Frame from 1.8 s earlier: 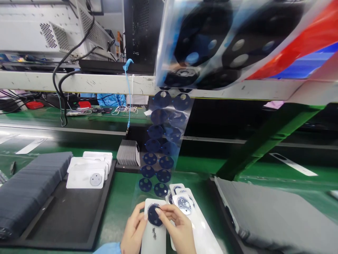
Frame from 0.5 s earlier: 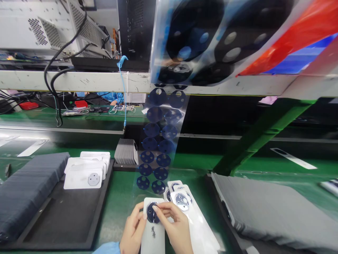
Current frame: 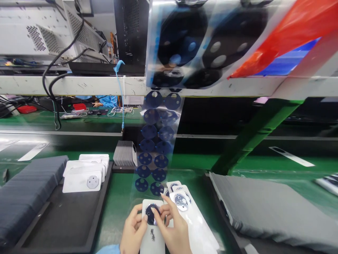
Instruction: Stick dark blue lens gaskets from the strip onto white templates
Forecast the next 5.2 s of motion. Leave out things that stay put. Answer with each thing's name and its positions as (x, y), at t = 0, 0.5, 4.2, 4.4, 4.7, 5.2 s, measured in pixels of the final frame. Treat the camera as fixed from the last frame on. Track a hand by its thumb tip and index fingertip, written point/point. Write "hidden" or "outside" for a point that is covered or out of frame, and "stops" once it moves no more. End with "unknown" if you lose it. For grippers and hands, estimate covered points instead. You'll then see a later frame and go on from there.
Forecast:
white phone-back template: (153, 229) (153, 228) (194, 219) stops
dark blue lens gasket: (153, 214) (151, 211) (187, 204) stops
white phone-back template: (82, 179) (82, 179) hidden (119, 200) (119, 213) (120, 216)
clear strip of dark blue gaskets: (157, 145) (157, 145) (150, 159) (153, 160) (153, 156) (155, 153)
right hand: (155, 209)/(160, 196) (159, 213)/(161, 199) (160, 194)/(168, 175) (177, 181)/(170, 169) (151, 200)/(158, 186) (148, 198)/(148, 191)

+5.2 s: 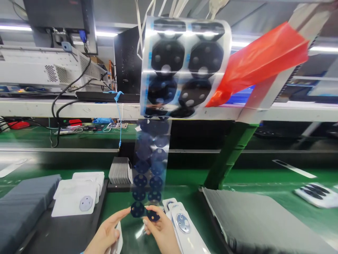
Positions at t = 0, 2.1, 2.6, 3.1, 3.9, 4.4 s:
white phone-back template: (116, 240) outside outside outside outside outside
dark blue lens gasket: hidden hidden hidden (151, 242) (137, 234) (138, 235)
clear strip of dark blue gaskets: (151, 169) (155, 163) stops
left hand: (122, 229)/(128, 210) (134, 243)/(142, 227) (135, 242)/(142, 227) (131, 221)/(135, 210) (133, 221)/(136, 220) (135, 228)/(137, 216)
right hand: (145, 218)/(145, 210) (151, 227)/(143, 218) (148, 235)/(141, 225) (142, 240)/(143, 245) (139, 232)/(144, 231) (141, 230)/(145, 232)

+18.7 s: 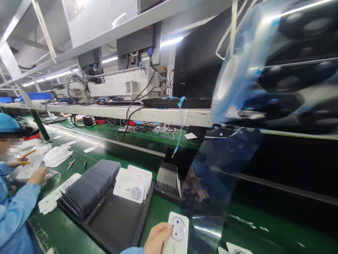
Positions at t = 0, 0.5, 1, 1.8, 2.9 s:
white phone-back template: (176, 238) (183, 243) outside outside outside
left hand: (171, 223)/(173, 233) (177, 236)/(180, 241) (186, 244)/(189, 244) (191, 251)/(196, 245) (191, 252)/(196, 243)

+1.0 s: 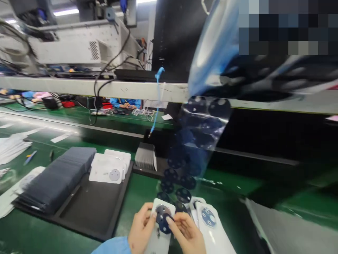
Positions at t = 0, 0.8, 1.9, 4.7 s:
white phone-back template: (160, 231) (163, 241) (164, 243) hidden
white phone-back template: (106, 171) (106, 171) (106, 171) (106, 178)
left hand: (160, 212)/(162, 210) (164, 216)/(168, 209) (163, 216)/(168, 208) (114, 189)/(117, 171)

